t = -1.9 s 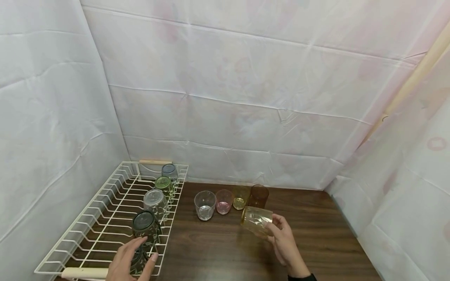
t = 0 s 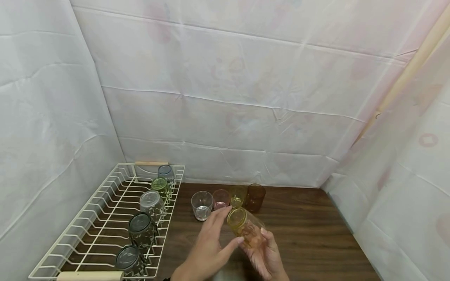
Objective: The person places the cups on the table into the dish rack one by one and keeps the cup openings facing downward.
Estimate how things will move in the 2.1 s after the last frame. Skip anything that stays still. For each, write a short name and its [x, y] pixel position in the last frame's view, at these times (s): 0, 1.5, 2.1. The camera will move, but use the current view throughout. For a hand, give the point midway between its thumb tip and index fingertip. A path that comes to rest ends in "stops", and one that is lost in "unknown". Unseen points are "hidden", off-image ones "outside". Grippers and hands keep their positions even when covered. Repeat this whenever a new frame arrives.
large yellow glass: [245, 226] [232, 229] [189, 209]
left hand: [237, 225] [233, 228] [184, 209]
right hand: [252, 227] [242, 228] [243, 218]

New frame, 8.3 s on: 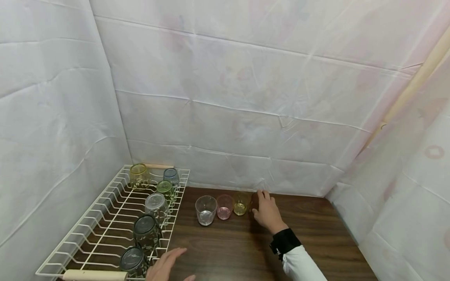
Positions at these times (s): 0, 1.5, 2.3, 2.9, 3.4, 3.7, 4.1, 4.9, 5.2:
amber brown glass: [255, 202] [264, 204] [262, 208] [258, 212] [254, 214] [251, 214] [244, 217] [237, 218] [228, 215]
left hand: [189, 266] [189, 265] [186, 261] [184, 263] [212, 240] [228, 218] [239, 209] [234, 211] [225, 208]
right hand: [255, 201] [266, 204] [271, 212] [267, 217] [263, 218] [259, 218] [250, 220] [243, 220] [242, 216]

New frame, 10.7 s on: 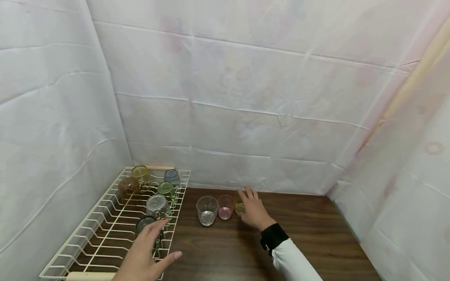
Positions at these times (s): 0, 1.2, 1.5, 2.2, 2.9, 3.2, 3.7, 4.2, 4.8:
small yellow glass: [240, 204] [238, 204] [238, 204] [246, 204] [248, 212] [250, 216] [249, 223] [250, 223] [244, 227]
left hand: [173, 239] [172, 253] [170, 254] [169, 255] [173, 258] [176, 259] [183, 264] [191, 264] [221, 242]
right hand: [237, 203] [234, 200] [235, 200] [251, 204] [252, 213] [255, 216] [253, 224] [255, 224] [248, 229]

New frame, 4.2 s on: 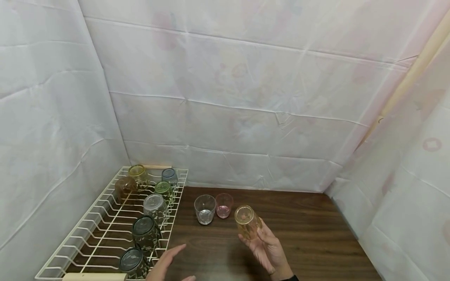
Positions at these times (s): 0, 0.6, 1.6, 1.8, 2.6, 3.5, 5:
small yellow glass: [247, 222] [241, 226] [230, 234] [228, 234] [205, 224] [121, 212] [121, 208]
left hand: [188, 264] [218, 241] [233, 232] [232, 232] [207, 222] [120, 205] [115, 205]
right hand: [253, 223] [245, 228] [231, 234] [230, 233] [233, 222] [239, 225] [244, 233]

